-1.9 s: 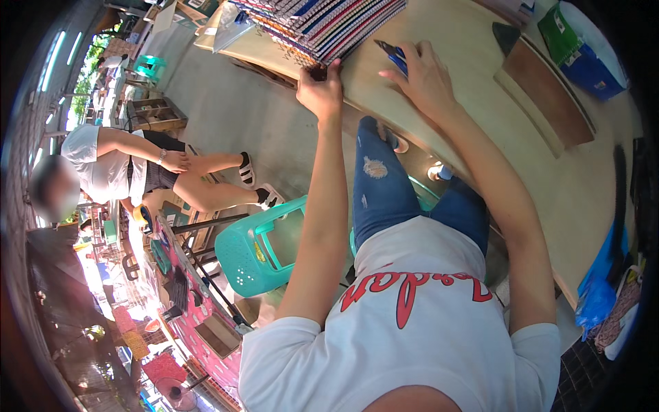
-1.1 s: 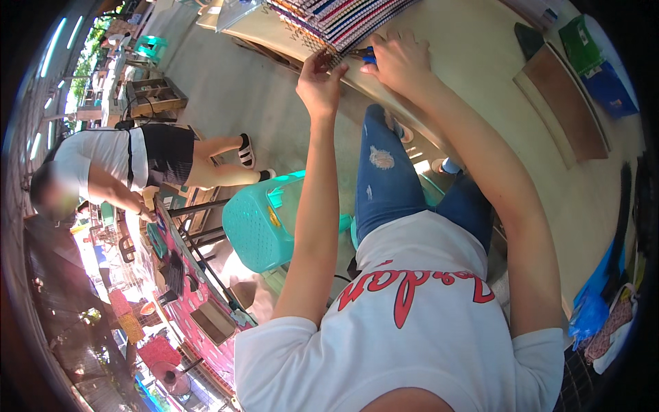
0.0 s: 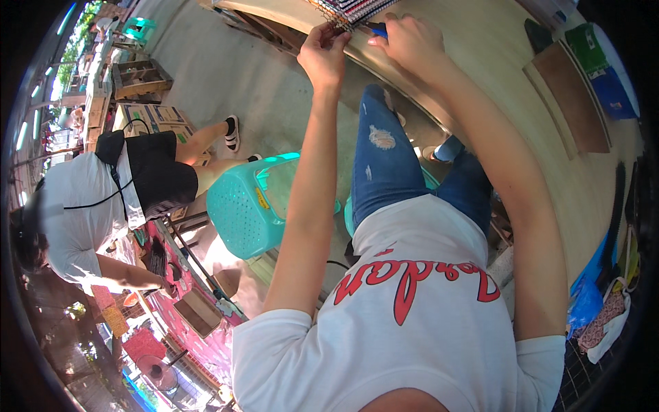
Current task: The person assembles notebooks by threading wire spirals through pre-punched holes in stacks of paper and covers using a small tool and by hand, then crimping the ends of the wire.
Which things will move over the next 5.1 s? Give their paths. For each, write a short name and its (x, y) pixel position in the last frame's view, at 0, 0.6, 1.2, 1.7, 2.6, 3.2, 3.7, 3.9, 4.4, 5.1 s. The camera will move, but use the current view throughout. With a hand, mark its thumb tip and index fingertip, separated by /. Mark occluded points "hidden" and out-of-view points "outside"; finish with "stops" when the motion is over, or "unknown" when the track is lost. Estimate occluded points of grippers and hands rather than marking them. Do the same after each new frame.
blue-handled cutting pliers: (377, 29) (372, 29) (364, 31) (365, 31) (356, 40) (365, 25) (359, 25) (359, 24) (356, 21) (359, 16)
left hand: (347, 33)/(334, 25) (347, 31)/(336, 25) (338, 32)/(328, 24) (331, 33)/(323, 26) (325, 39)/(321, 33) (329, 30)/(324, 22) (325, 30)/(319, 20) (327, 26)/(320, 20) (324, 23)/(317, 15) (323, 16)/(318, 12)
right hand: (368, 45)/(390, 31) (367, 36)/(388, 29) (361, 41)/(381, 23) (361, 40)/(383, 26) (356, 49)/(378, 32) (365, 37)/(384, 19) (360, 35)/(378, 20) (358, 34)/(373, 22) (356, 36)/(371, 22) (359, 27)/(374, 16)

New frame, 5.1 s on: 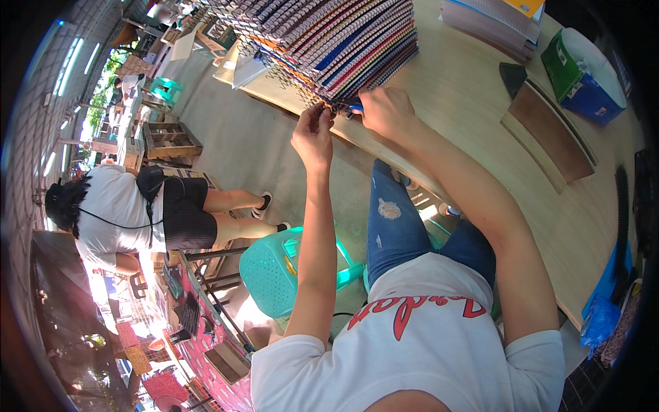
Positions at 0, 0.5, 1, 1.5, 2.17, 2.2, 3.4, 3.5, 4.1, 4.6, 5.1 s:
blue-handled cutting pliers: (354, 105) (350, 105) (351, 104) (349, 102) (343, 99) (342, 99) (437, 87) (464, 85) (358, 93) (355, 86) (358, 83)
left hand: (325, 111)/(321, 106) (322, 112)/(318, 105) (319, 111)/(315, 106) (318, 109)/(308, 96) (313, 109)/(307, 99) (314, 109)/(307, 99) (598, 56)/(580, 22) (597, 102)/(586, 56) (325, 101)/(304, 95) (318, 91)/(307, 86) (317, 89)/(312, 87)
right hand: (356, 115)/(366, 101) (351, 114)/(365, 94) (356, 112)/(364, 98) (349, 109)/(363, 96) (344, 110)/(359, 82) (344, 111)/(358, 83) (449, 87)/(424, 91) (449, 88)/(440, 92) (365, 107)/(369, 81) (358, 98)/(367, 70) (364, 93)/(371, 81)

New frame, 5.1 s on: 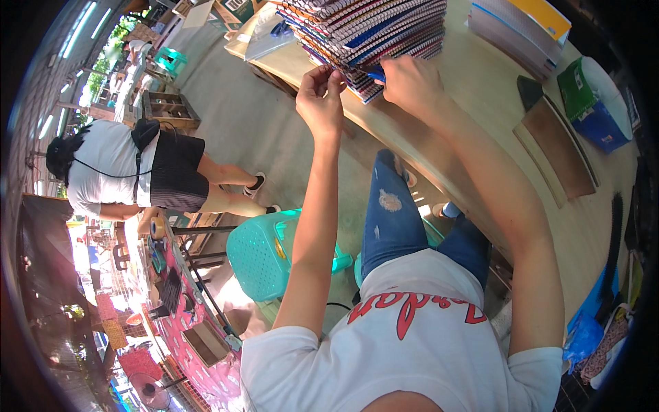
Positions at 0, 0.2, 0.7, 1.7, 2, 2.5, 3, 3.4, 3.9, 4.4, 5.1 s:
blue-handled cutting pliers: (376, 73) (378, 70) (368, 70) (368, 62) (363, 64) (381, 71) (379, 67) (380, 59) (367, 54) (364, 53) (357, 52)
left hand: (335, 72)/(329, 69) (333, 74)/(327, 70) (334, 70)/(330, 68) (331, 62)/(324, 54) (329, 64)/(325, 54) (332, 74)/(328, 65) (342, 66)/(339, 60) (323, 79)/(334, 74) (326, 62)/(323, 57) (327, 52)/(319, 51) (326, 54)/(317, 52)
right hand: (380, 84)/(389, 73) (379, 85)/(392, 71) (371, 78)/(381, 69) (378, 74)/(387, 69) (367, 69)/(382, 57) (380, 81)/(393, 67) (377, 77)/(396, 60) (379, 72)/(393, 60) (370, 69)/(387, 46) (366, 66)/(381, 49) (362, 61)/(378, 50)

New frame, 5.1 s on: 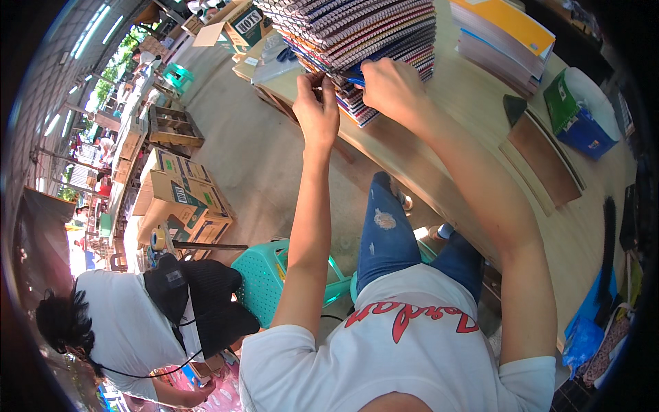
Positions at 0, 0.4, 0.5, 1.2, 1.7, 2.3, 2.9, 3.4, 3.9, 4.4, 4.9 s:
blue-handled cutting pliers: (355, 78) (362, 73) (358, 73) (357, 66) (359, 61) (355, 57) (348, 52) (383, 63) (463, 99) (451, 93) (371, 45)
bunch of spiral wire offcuts: hidden (313, 82) (312, 83) (308, 77) (304, 76) (303, 73) (304, 70) (292, 82) (587, 78) hidden hidden
left hand: (328, 79)/(320, 77) (324, 76)/(318, 72) (324, 73)/(319, 71) (321, 68)/(314, 63) (317, 68)/(308, 61) (314, 68)/(307, 61) (315, 59)/(307, 52) (307, 71)/(307, 70) (585, 58)/(575, 58) (396, 95)/(381, 79) (319, 48)/(315, 51)
right hand: (360, 86)/(373, 77) (362, 87)/(382, 66) (359, 84)/(377, 66) (357, 76)/(375, 62) (361, 71)/(378, 58) (358, 74)/(372, 66) (350, 63)/(371, 50) (381, 72)/(397, 72) (460, 112)/(445, 109) (436, 102)/(443, 91) (375, 58)/(388, 36)

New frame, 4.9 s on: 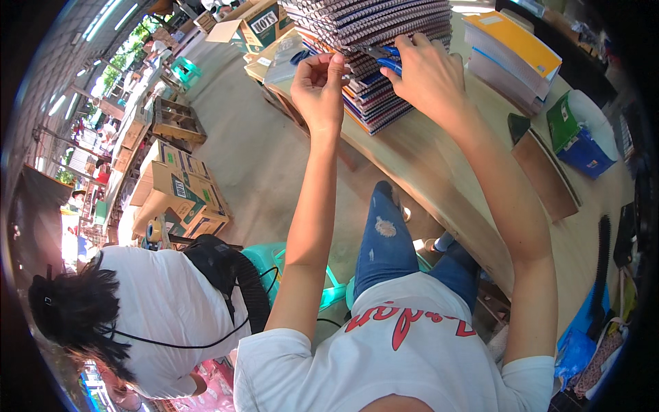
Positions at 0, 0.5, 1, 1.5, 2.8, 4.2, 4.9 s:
blue-handled cutting pliers: (387, 57) (381, 55) (387, 49) (368, 48) (375, 38) (368, 23) (360, 22)
bunch of spiral wire offcuts: hidden hidden hidden (315, 57) (312, 58) (307, 40) (310, 39)
left hand: (338, 54)/(333, 57) (335, 50)/(312, 52) (331, 55)/(310, 50) (329, 49)/(321, 39) (324, 49)/(320, 42) (320, 27)/(317, 26) (321, 30)/(317, 26)
right hand: (389, 69)/(404, 50) (385, 67)/(401, 49) (389, 62)/(403, 54) (371, 62)/(391, 45) (370, 50)/(393, 34) (371, 36)/(389, 28) (365, 38)/(382, 24)

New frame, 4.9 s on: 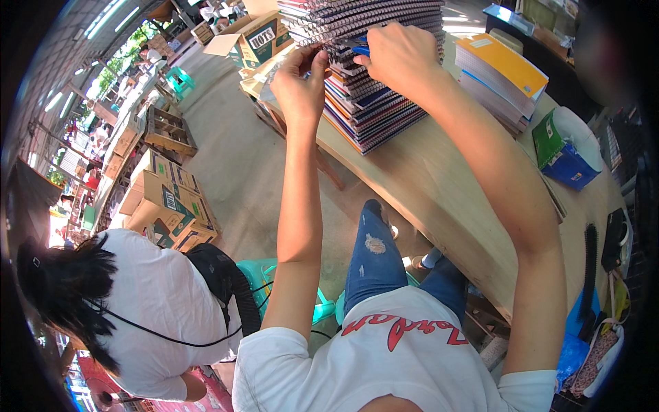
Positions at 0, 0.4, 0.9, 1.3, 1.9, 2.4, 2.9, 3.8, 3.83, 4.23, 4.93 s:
blue-handled cutting pliers: (359, 46) (357, 47) (457, 163) (463, 86) (365, 49) (368, 45) (372, 38) (363, 37) (364, 38) (372, 32) (367, 34)
bunch of spiral wire offcuts: (311, 61) (305, 61) (563, 102) hidden hidden hidden hidden hidden hidden hidden hidden
left hand: (323, 53)/(319, 48) (315, 55)/(313, 49) (563, 104)/(553, 87) (440, 70)/(421, 44) (316, 38)/(308, 37) (316, 39)/(308, 34) (318, 34)/(316, 31) (315, 35)/(307, 31) stops
right hand: (363, 62)/(379, 50) (368, 58)/(377, 51) (461, 131)/(442, 131) (450, 93)/(460, 82) (367, 64)/(384, 40) (383, 53)/(389, 43) (369, 55)/(394, 31) (361, 51)/(387, 35) (362, 49)/(387, 36) (371, 46)/(393, 27) (362, 44)/(386, 33)

